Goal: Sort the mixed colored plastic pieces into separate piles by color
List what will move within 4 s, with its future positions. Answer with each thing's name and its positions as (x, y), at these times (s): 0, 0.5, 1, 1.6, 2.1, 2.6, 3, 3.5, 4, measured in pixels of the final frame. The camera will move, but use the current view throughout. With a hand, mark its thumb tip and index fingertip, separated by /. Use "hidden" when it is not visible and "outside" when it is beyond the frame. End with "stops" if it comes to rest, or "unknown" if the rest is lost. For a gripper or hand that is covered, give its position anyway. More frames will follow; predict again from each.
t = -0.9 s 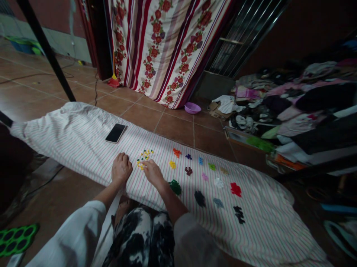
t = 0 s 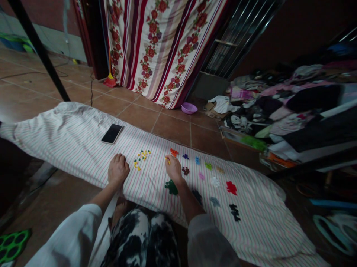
right hand: (167, 160)/(164, 158) (173, 165)/(167, 159) (171, 167)/(164, 161) (171, 163)/(165, 158) (151, 154)/(148, 152) (152, 153)/(150, 152) (165, 161)/(161, 162) (166, 163)/(161, 162) (152, 160)/(147, 159)

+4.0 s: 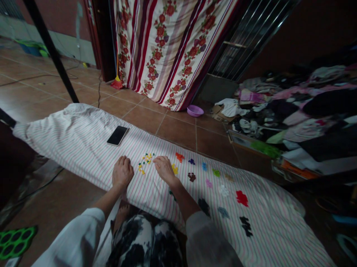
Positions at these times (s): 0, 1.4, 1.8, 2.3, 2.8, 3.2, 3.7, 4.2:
left hand: (129, 165)/(131, 160) (135, 166)/(137, 160) (171, 177)/(169, 168) (169, 168)/(171, 170) (171, 170)/(173, 170) (171, 170)/(173, 169) (170, 169)/(172, 169) (167, 167)/(170, 162)
right hand: (157, 164)/(152, 162) (173, 169)/(168, 165) (182, 175)/(177, 166) (180, 169)/(174, 164) (178, 168)/(172, 165) (177, 169)/(170, 164) (174, 172)/(171, 165) (172, 173)/(170, 166)

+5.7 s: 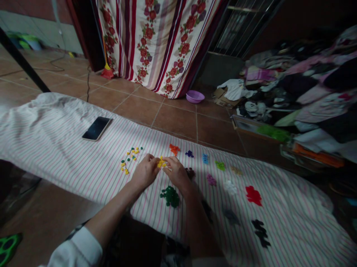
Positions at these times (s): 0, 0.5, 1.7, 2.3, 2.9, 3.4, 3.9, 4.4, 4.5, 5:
left hand: (158, 167)/(160, 162) (158, 166)/(160, 161) (146, 160)/(150, 158) (114, 166)/(114, 168) (118, 163)/(119, 165) (118, 165)/(120, 155) (123, 165)/(123, 154) stops
right hand: (165, 167)/(161, 160) (166, 166)/(161, 161) (169, 161)/(163, 156) (135, 173)/(135, 172) (135, 171)/(132, 170) (159, 161)/(157, 160) (161, 162)/(158, 160) (149, 160)/(145, 159) (146, 160)/(142, 158) (134, 159)/(135, 158)

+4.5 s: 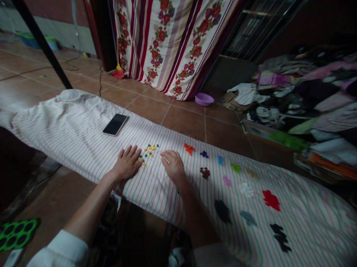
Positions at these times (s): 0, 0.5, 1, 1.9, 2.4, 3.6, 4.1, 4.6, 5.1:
right hand: (163, 158)/(158, 155) (151, 156)/(152, 155) (168, 156)/(166, 155) (170, 161)/(168, 156) (175, 163)/(174, 156) (170, 161)/(171, 154) (171, 158)/(168, 156) (160, 159)/(157, 159) (142, 166)/(144, 165)

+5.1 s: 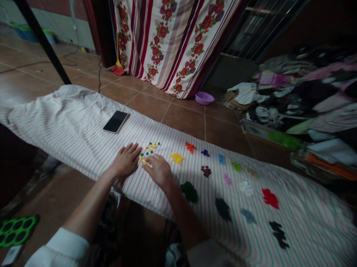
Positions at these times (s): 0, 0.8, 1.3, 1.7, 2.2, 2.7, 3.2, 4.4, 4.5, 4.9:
right hand: (143, 165)/(145, 163) (171, 157)/(166, 154) (177, 157)/(172, 156) (177, 157)/(173, 156) (172, 156)/(168, 156) (159, 154)/(153, 149) (157, 154)/(152, 151) (180, 160)/(178, 153) stops

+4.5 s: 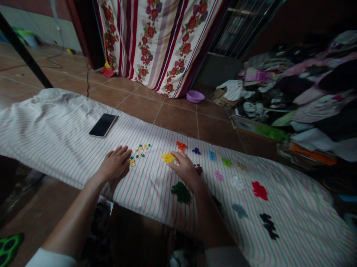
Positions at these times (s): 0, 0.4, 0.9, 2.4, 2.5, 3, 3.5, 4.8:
right hand: (170, 162)/(169, 154) (171, 162)/(169, 155) (172, 162)/(169, 157) (164, 160)/(164, 154) (163, 161)/(163, 155) (160, 158)/(159, 153) (169, 162)/(170, 151) (140, 155)/(138, 154)

